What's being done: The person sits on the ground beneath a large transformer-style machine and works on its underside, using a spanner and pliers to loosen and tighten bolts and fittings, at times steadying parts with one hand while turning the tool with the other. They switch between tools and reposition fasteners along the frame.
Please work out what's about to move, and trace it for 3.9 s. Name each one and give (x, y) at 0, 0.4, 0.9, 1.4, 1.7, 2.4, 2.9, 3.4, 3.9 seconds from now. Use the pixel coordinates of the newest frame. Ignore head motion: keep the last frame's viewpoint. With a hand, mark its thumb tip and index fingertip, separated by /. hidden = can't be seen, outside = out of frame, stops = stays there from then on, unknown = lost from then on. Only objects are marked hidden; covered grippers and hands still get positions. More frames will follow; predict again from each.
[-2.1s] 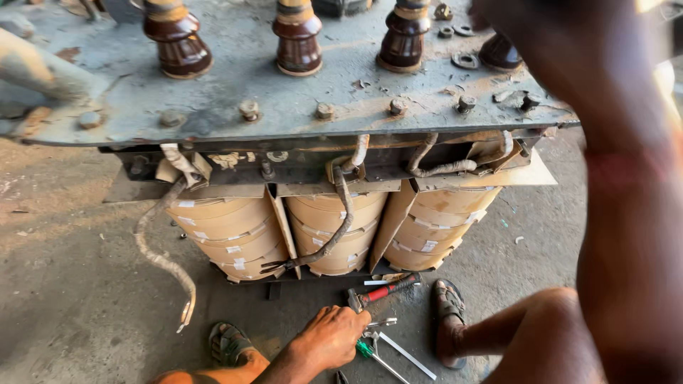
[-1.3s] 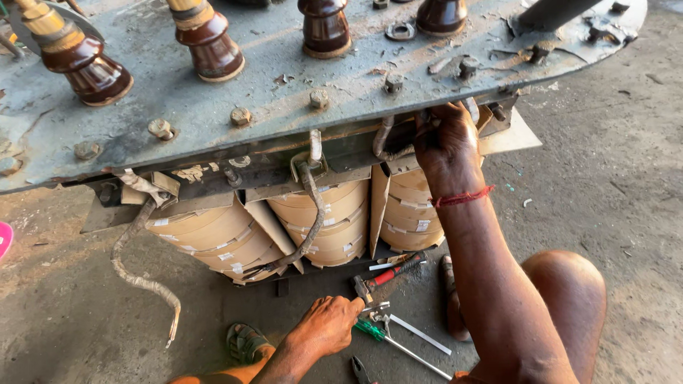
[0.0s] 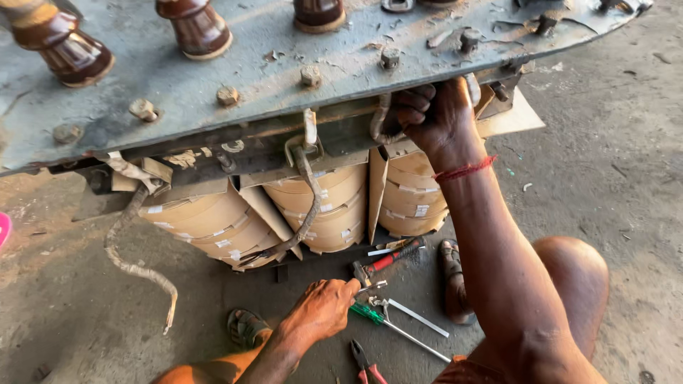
silver open-ended spanner: (370, 288) (374, 289) (376, 272) (404, 148) (401, 148) (501, 144) (398, 146) (437, 150) (457, 148)
left hand: (350, 300)/(349, 295) (351, 300)/(351, 294) (371, 285)/(369, 280) (418, 98)/(438, 99) (416, 94)/(425, 90) (431, 83)/(425, 68) (406, 83)/(419, 72) (423, 92)/(423, 82) (430, 81)/(432, 77)
right hand: (440, 51)/(430, 71) (439, 45)/(423, 62) (448, 60)/(427, 82) (453, 152)/(436, 162) (471, 162)/(450, 171) (488, 163)/(473, 160) (472, 170)/(455, 171) (482, 163)/(467, 162) (479, 167)/(470, 170)

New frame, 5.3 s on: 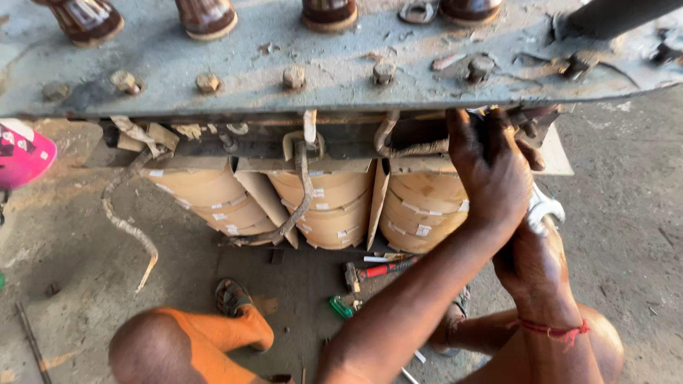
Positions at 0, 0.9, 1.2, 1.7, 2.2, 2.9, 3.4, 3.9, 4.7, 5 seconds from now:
silver open-ended spanner: (537, 198) (546, 164) (532, 121) (474, 158) (467, 155) (452, 142) (453, 147) (463, 145) (441, 143) (541, 137)
left hand: (496, 112)/(484, 94) (495, 88)/(494, 77) (467, 82)/(467, 69) (445, 104)/(444, 87) (409, 113)/(441, 96) (397, 113)/(442, 99) (393, 107)/(437, 104) (384, 103)/(432, 95) (397, 110)/(448, 99) (399, 103)/(448, 96)
right hand: (515, 206)/(503, 192) (580, 162)/(544, 158) (567, 126)/(555, 123) (493, 201)/(475, 190) (491, 179)/(470, 171) (460, 156)/(448, 161) (468, 170)/(455, 168) (476, 182)/(465, 182) (451, 157)/(434, 150) (568, 137)/(560, 151)

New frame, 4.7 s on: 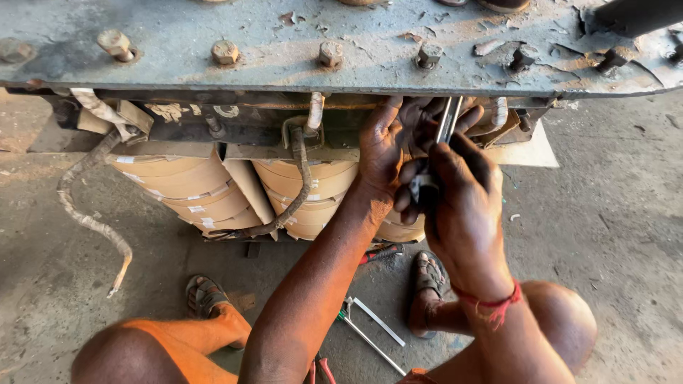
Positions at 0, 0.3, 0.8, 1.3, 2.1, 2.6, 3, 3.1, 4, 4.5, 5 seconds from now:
silver open-ended spanner: (444, 133) (534, 131) (509, 123) (444, 126) (461, 141) (513, 133) (525, 119) (531, 122) (454, 164) (415, 157) (523, 172)
left hand: (396, 98)/(447, 89) (396, 91)/(445, 86) (392, 89)/(437, 77) (397, 94)/(453, 86) (409, 92)/(441, 92) (432, 102)/(452, 83) (410, 94)/(439, 87) (416, 96)/(450, 88) (476, 138)/(478, 119) (454, 100)/(458, 140) (493, 95)/(501, 109)
right hand: (455, 148)/(436, 140) (560, 131)/(551, 144) (517, 123)/(491, 119) (452, 143)/(431, 136) (468, 166)/(448, 156) (545, 156)/(522, 157) (536, 114)/(520, 132) (560, 120)/(551, 141) (469, 190)/(447, 187) (497, 143)/(481, 145) (500, 143)/(513, 112)

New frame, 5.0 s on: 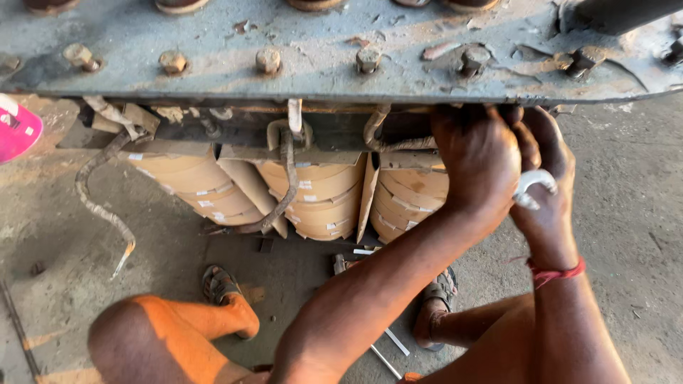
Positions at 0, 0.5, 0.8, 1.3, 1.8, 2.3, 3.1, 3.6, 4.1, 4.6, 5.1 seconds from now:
silver open-ended spanner: (527, 181) (437, 188) (387, 173) (382, 171) (387, 174) (384, 171) (484, 182) (432, 213) (382, 243) (333, 272) hidden
paper-wrapped lead cable with forked end: (287, 196) (287, 196) (287, 196) (287, 196) (287, 196) (287, 196) (287, 196) (287, 196) (287, 196) (303, 196) (301, 197)
left hand: (494, 98)/(506, 112) (454, 98)/(476, 134) (433, 99)/(436, 127) (422, 99)/(428, 124) (419, 98)/(421, 114) (420, 91)/(416, 116) (484, 91)/(489, 112) unknown
right hand: (504, 148)/(520, 116) (480, 141)/(480, 113) (467, 149)/(471, 115) (463, 158)/(470, 125) (454, 162)/(469, 115) (451, 164)/(466, 109) (484, 157)/(506, 113) unknown

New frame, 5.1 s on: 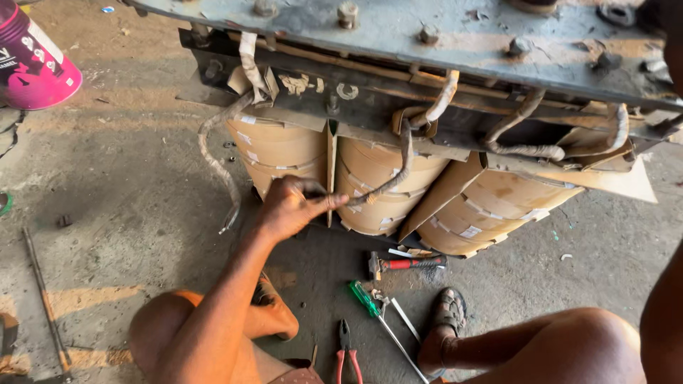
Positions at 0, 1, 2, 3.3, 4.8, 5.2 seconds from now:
paper-wrapped lead cable with forked end: (390, 185) (391, 164) (384, 143) (373, 137) hidden (409, 142)
left hand: (343, 200)/(319, 209) (336, 149)/(353, 161) (331, 64)/(354, 88) (342, 57)/(349, 81) (460, 96)/(428, 146) (476, 161)/(444, 194)
right hand: (583, 77)/(599, 60) outside (395, 153)/(397, 137) (434, 136)/(432, 115) (438, 132)/(454, 102) (403, 201)/(405, 172)

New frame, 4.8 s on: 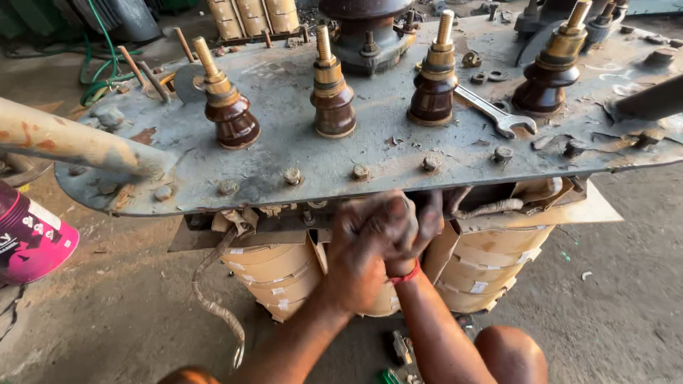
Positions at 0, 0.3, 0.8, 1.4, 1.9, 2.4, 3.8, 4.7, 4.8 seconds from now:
paper-wrapped lead cable with forked end: hidden (380, 240) hidden hidden (430, 219) (449, 257) hidden hidden hidden
left hand: (398, 213)/(391, 251) (433, 257)/(420, 287) (433, 189)/(434, 211) (371, 232)/(377, 218) (422, 223)/(401, 196) (422, 231)/(408, 217) (418, 209)/(394, 182) (438, 205)/(413, 182) (445, 203)/(419, 180)
right hand: (404, 215)/(409, 185) (397, 283)/(390, 254) (416, 217)/(419, 194) (459, 268)/(445, 263) (447, 233)/(479, 244) (436, 287)/(453, 299) (412, 257)/(409, 249) (428, 221)/(418, 243) (439, 200)/(423, 210)

